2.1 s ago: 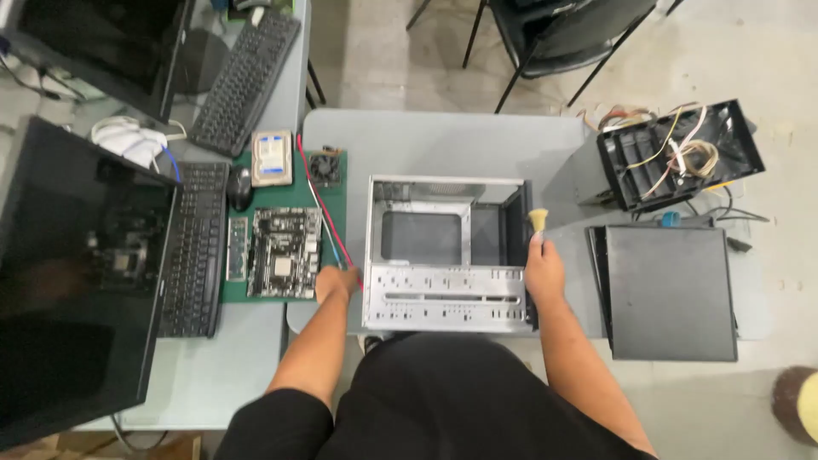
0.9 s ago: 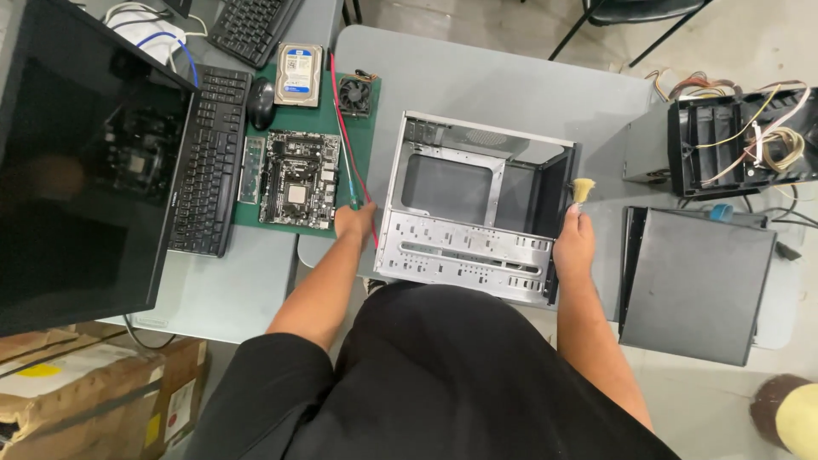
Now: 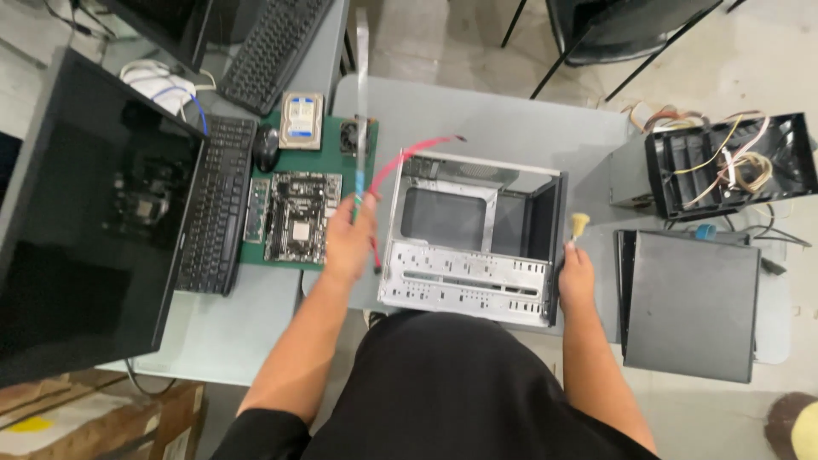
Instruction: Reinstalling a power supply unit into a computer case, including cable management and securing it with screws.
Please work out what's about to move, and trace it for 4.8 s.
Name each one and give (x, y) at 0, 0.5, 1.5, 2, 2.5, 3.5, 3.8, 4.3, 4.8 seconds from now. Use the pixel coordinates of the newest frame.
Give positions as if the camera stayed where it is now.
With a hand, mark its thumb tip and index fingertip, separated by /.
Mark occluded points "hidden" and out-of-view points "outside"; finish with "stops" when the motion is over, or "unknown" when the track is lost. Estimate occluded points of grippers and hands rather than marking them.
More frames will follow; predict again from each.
long flathead screwdriver with green-blue handle: (362, 128) (460, 161) (519, 221) (528, 229) (534, 247) (452, 234) (460, 228) (487, 223) (507, 232)
red SATA cable: (390, 166) (464, 201) (475, 192) (528, 211) (529, 219) (511, 210) (512, 210) (531, 224) (574, 219)
left hand: (370, 199)/(378, 200) (443, 237)/(444, 232) (481, 264)/(474, 256) (480, 278)/(479, 274) (474, 285)/(479, 264) (471, 273)/(475, 279) (481, 280)/(484, 293) (469, 288)/(503, 282) (489, 279)/(511, 275)
right hand: (570, 242)/(564, 248) (551, 281)/(550, 275) (457, 288)/(448, 276) (488, 258)/(486, 256) (474, 262)/(465, 257) (470, 293)/(469, 284) (493, 273)/(477, 256) (503, 280)/(485, 276) (513, 269)/(497, 266)

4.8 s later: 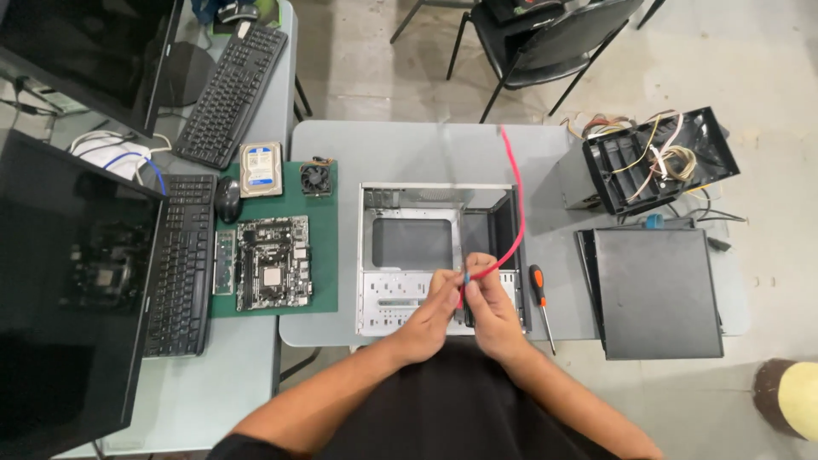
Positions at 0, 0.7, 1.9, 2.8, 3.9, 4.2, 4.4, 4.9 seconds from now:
long flathead screwdriver with green-blue handle: (463, 249) (508, 240) (535, 266) (561, 309) (474, 245) (483, 240) (490, 253) (504, 262)
red SATA cable: (521, 227) (506, 240) (480, 307) (480, 302) (549, 310) (496, 286) (492, 282) (480, 311)
left hand: (453, 296)/(475, 289) (473, 300)/(476, 313) (478, 330)/(482, 352) (485, 337)/(462, 362) (442, 274)/(435, 297) (457, 285)/(452, 305) (460, 295)/(457, 309) (463, 332)/(454, 330)
right hand: (475, 282)/(461, 282) (473, 292)/(447, 287) (492, 294)/(477, 301) (491, 293)/(489, 300) (487, 299)/(491, 303) (505, 294)/(494, 284) (507, 290)/(498, 277) (494, 301)/(503, 307)

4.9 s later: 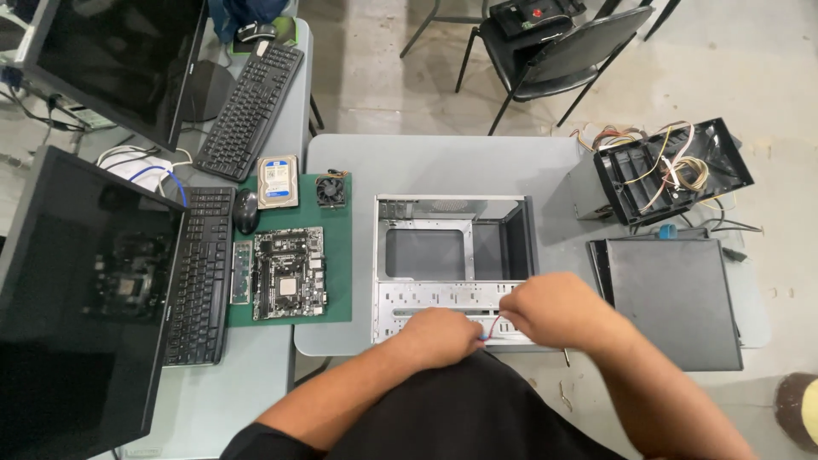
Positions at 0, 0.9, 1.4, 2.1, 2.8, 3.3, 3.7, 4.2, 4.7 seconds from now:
long flathead screwdriver with green-blue handle: (519, 274) (548, 291) (524, 257) (508, 250) (504, 252) (516, 259) (509, 273) (468, 257) (504, 227)
red SATA cable: (495, 322) (483, 329) (478, 295) (460, 317) (467, 309) (479, 300) (463, 304) (461, 306) (475, 271)
left hand: (478, 343)/(468, 341) (470, 316)/(463, 314) (477, 299)/(470, 307) (462, 300)/(461, 315) (464, 299)/(461, 313) (490, 306)/(479, 322) (473, 305)/(458, 319) (445, 292)/(443, 306) (454, 261)/(444, 265)
right hand: (509, 312)/(518, 318) (488, 337)/(506, 343) (482, 310)/(476, 311) (469, 312)/(470, 336) (471, 302)/(480, 325) (487, 304)/(497, 328) (473, 302)/(481, 336) (471, 312)/(479, 345) (484, 279)/(478, 309)

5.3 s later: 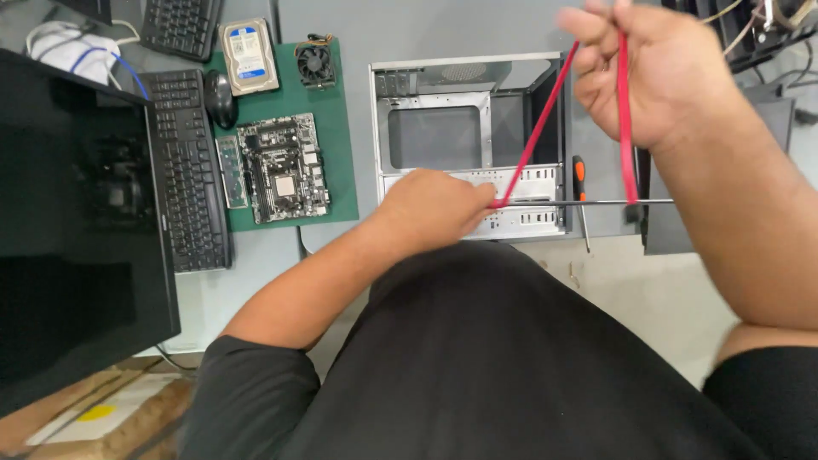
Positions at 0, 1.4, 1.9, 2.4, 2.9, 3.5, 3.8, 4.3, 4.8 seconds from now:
long flathead screwdriver with green-blue handle: (556, 202) (420, 108) (533, 107) (531, 108) (565, 157) (531, 256) (547, 258) (522, 175) (521, 153)
red SATA cable: (571, 57) (500, 189) (497, 182) (495, 186) (507, 162) (612, 111) (549, 177) (524, 218) (529, 228)
left hand: (491, 209)/(464, 205) (411, 143)/(429, 146) (480, 175)/(481, 180) (476, 164)/(465, 175) (475, 195)/(476, 194) (468, 248)/(453, 247) (461, 255)/(457, 255) (453, 210)/(456, 198) (473, 196)/(476, 199)
right hand: (617, 12)/(591, 10) (635, 194)/(563, 166) (503, 187)/(492, 204) (506, 187)/(488, 205) (513, 156)/(505, 168) outside (643, 94)/(639, 96) (554, 177)/(545, 186) (493, 209)/(500, 240)

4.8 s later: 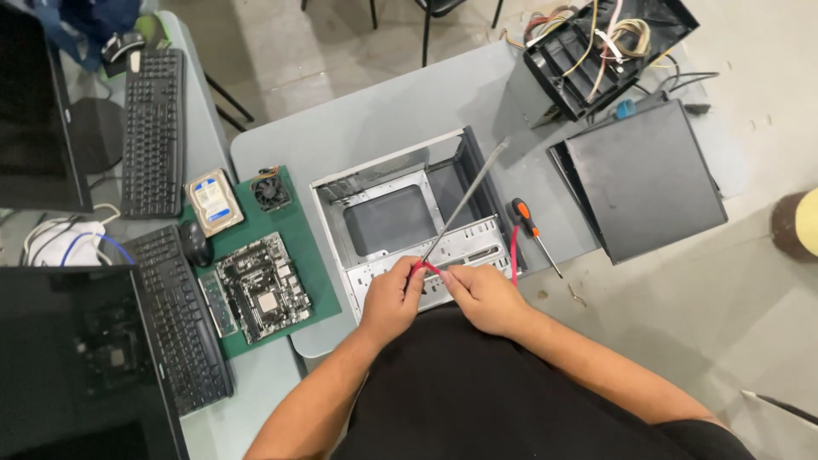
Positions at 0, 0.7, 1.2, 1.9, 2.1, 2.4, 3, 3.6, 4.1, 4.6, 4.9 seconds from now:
long flathead screwdriver with green-blue handle: (450, 221) (485, 239) (526, 235) (415, 256) (429, 242) (456, 227) (477, 234) (470, 286) (463, 337) (439, 264) (446, 244)
red SATA cable: (479, 281) (453, 278) (430, 222) (375, 225) (453, 228) (502, 243) (467, 285) (457, 247) (470, 247) (471, 254) (506, 271)
left hand: (421, 269)/(427, 270) (436, 284)/(432, 277) (425, 283)/(419, 297) (386, 298)/(376, 324) (406, 297)/(408, 323) (434, 276)/(426, 305) (445, 263)/(429, 274) (444, 293)/(423, 301) (415, 341)/(391, 357) (406, 309)/(394, 336) (420, 282)/(408, 314)
right hand: (444, 274)/(460, 298) (436, 286)/(436, 294) (434, 241)/(422, 240) (581, 161)/(563, 170) (488, 229)/(454, 221) (452, 271)/(450, 276) (461, 276)/(454, 297) (480, 248)/(468, 273) (523, 183)/(500, 193) (421, 309)/(408, 303) (440, 289)/(459, 307)

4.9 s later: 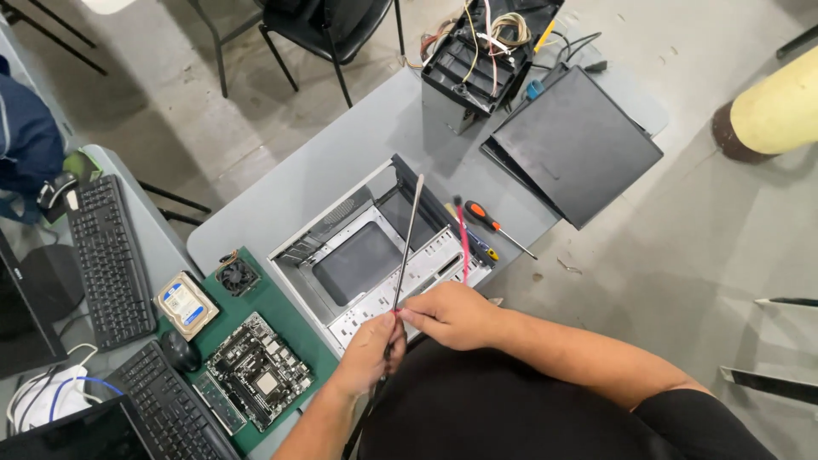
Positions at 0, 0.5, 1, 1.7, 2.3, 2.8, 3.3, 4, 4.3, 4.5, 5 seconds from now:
long flathead screwdriver with green-blue handle: (403, 268) (397, 247) (412, 267) (435, 296) (416, 252) (425, 288) (435, 326) (381, 268) (405, 270) (392, 258) (402, 260)
red SATA cable: (464, 275) (396, 306) (394, 245) (413, 291) (429, 275) (394, 275) (414, 299) (403, 290) (404, 316) (402, 320) (378, 327)
left hand: (390, 313)/(390, 347) (383, 286)/(388, 291) (403, 334)/(391, 351) (402, 334)/(402, 370) (400, 298)/(400, 327) (405, 327)/(395, 354) (397, 354)/(371, 380) (366, 299)/(377, 337) (387, 299)/(388, 335) (378, 295)/(379, 327) (383, 318)/(388, 306)
right hand: (406, 314)/(432, 324) (400, 310)/(404, 335) (405, 207)/(393, 222) (413, 277)/(403, 273) (410, 303)/(430, 318) (384, 245)/(398, 267) (401, 257)/(414, 275) (397, 317)/(424, 324) (405, 325)/(431, 334) (407, 329)/(426, 343) (366, 342)/(383, 353)

